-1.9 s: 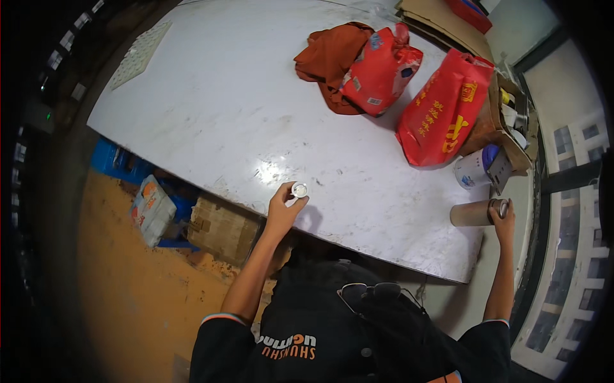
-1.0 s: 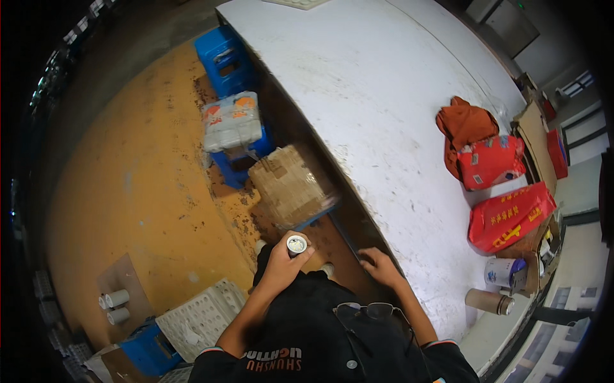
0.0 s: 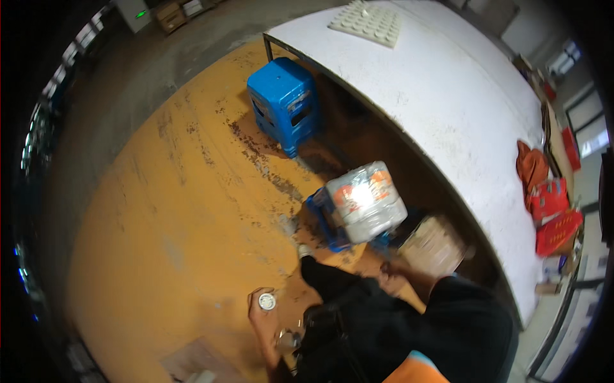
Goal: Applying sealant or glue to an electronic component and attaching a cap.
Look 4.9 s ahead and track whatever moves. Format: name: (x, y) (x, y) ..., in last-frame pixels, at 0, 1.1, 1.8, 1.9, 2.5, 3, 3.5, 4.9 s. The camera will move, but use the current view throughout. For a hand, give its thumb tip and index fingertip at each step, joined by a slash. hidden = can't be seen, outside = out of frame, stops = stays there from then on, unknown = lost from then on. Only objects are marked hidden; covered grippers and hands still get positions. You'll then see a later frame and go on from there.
small uncapped LED bulb: (267, 302) (272, 91) (275, 86) (274, 86) (269, 83) (266, 81) (269, 94) (317, 14)
translucent piping bag of glue: hidden hidden hidden hidden hidden (370, 133) (333, 118) (388, 76)
left hand: (275, 296)/(270, 294) (278, 92)/(277, 88) (282, 91)/(281, 88) (281, 91)/(280, 87) (275, 78)/(269, 78) (276, 82)/(274, 81) (277, 95)/(273, 99) (327, 18)/(329, 18)
right hand: (381, 274)/(379, 272) (335, 131)/(345, 123) (346, 150)/(351, 147) (347, 138)/(351, 145) (347, 104)/(352, 104) (368, 140)/(375, 141) (329, 124)/(330, 125) (381, 85)/(391, 93)

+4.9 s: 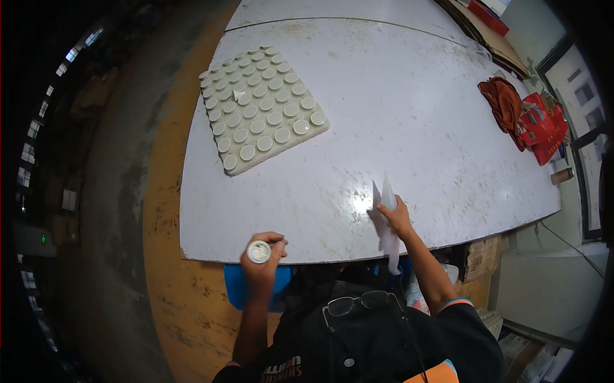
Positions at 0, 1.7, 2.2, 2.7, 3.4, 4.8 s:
small uncapped LED bulb: (258, 252) hidden hidden hidden (209, 171) (188, 199)
translucent piping bag of glue: (389, 204) (398, 187) (398, 187) (398, 187) hidden (384, 169)
foam tray of white bulbs: (257, 106) (257, 106) (257, 106) (257, 106) (257, 109) (270, 134)
right hand: (378, 207)/(388, 197) (592, 267)/(586, 270) unknown

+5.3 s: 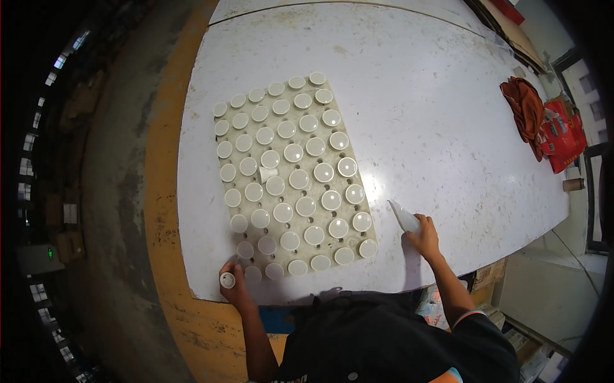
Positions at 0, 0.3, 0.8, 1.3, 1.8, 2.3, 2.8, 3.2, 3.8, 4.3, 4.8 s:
small uncapped LED bulb: (227, 281) (249, 292) (249, 249) (251, 96) (264, 94) (268, 96) (196, 131) (203, 140) (211, 143) (215, 142) (219, 142)
translucent piping bag of glue: (409, 221) (416, 231) (420, 218) (426, 220) (428, 226) (431, 225) (430, 219) (431, 217) stops
left hand: (236, 267)/(231, 261) (261, 280)/(257, 274) (264, 239)/(262, 236) (262, 98)/(258, 97) (275, 100)/(264, 101) (279, 101)/(264, 92) (207, 123)/(206, 127) (213, 132)/(212, 135) (224, 135)/(220, 137) (226, 137)/(220, 136) (229, 138)/(223, 132)
right hand: (410, 234)/(416, 215) (412, 242)/(411, 227) (413, 220)/(417, 212) (419, 219)/(427, 213) (421, 224)/(433, 220) (422, 222)/(435, 219) (422, 217)/(431, 213) (424, 216)/(432, 212) (425, 215)/(431, 211) (424, 212)/(430, 207) unknown

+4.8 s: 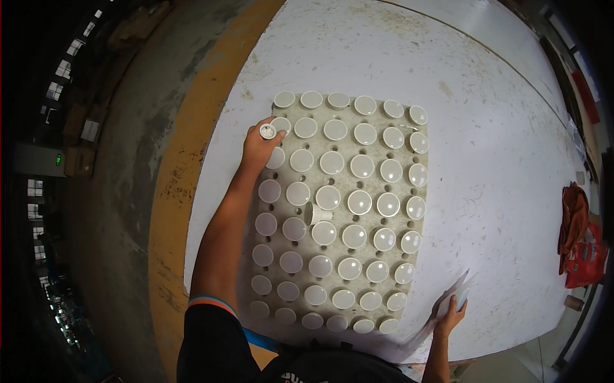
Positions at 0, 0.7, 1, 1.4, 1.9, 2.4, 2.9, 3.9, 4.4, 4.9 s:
small uncapped LED bulb: (268, 131) (264, 129) (267, 129) (295, 137) (356, 235) (358, 264) (252, 141) (250, 125) (266, 127) (347, 106)
white bulb with frosted cap: (281, 126) (280, 124) (279, 121) (338, 123) (456, 235) (456, 263) (272, 135) (267, 121) (282, 119) (288, 129)
left hand: (284, 132)/(277, 120) (280, 128)/(271, 110) (282, 132)/(279, 113) (329, 140)/(329, 114) (390, 226)/(426, 198) (391, 246)/(435, 234) (271, 136)/(262, 123) (266, 124)/(258, 114) (277, 129)/(272, 115) (355, 116)/(359, 99)

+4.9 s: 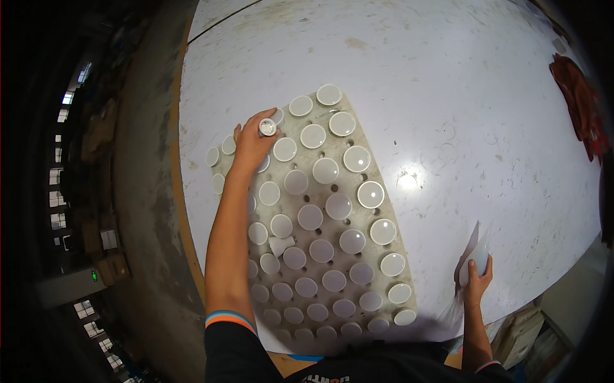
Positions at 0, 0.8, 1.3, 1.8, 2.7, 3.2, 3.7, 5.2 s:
small uncapped LED bulb: (268, 127) (262, 120) (245, 197) (270, 359) (308, 354) (331, 356) outside (532, 381)
translucent piping bag of glue: (477, 259) (479, 261) (478, 257) (463, 267) (424, 291) (394, 319) outside outside
left hand: (280, 131)/(275, 113) (278, 123)/(273, 110) (265, 192)/(256, 174) (282, 351)/(280, 341) (320, 353)/(316, 346) (346, 355)/(345, 353) outside (532, 382)/(532, 380)
right hand: (472, 262)/(480, 253) (475, 263)/(484, 255) (470, 262)/(480, 251) (459, 273)/(463, 260) (419, 296)/(422, 281) (388, 328)/(391, 308) outside/(447, 380) outside/(525, 382)

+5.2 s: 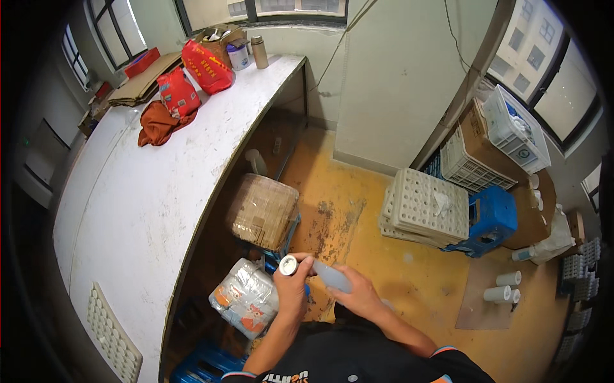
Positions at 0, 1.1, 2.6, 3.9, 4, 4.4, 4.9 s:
small uncapped LED bulb: (288, 265) (284, 99) (259, 116) (253, 148) (245, 136) (230, 74) (233, 58)
translucent piping bag of glue: (332, 277) (314, 107) (288, 83) (247, 67) (247, 67) (246, 55) (244, 42)
left hand: (309, 259)/(309, 258) (297, 94)/(296, 96) (264, 111)/(259, 113) (258, 143)/(256, 145) (250, 130)/(247, 132) (233, 68)/(225, 79) (225, 59)/(230, 61)
right hand: (327, 292)/(332, 267) (314, 114)/(313, 99) (285, 82)/(282, 85) (246, 67)/(241, 72) (247, 67)/(241, 72) (246, 57)/(239, 57) (248, 44)/(238, 41)

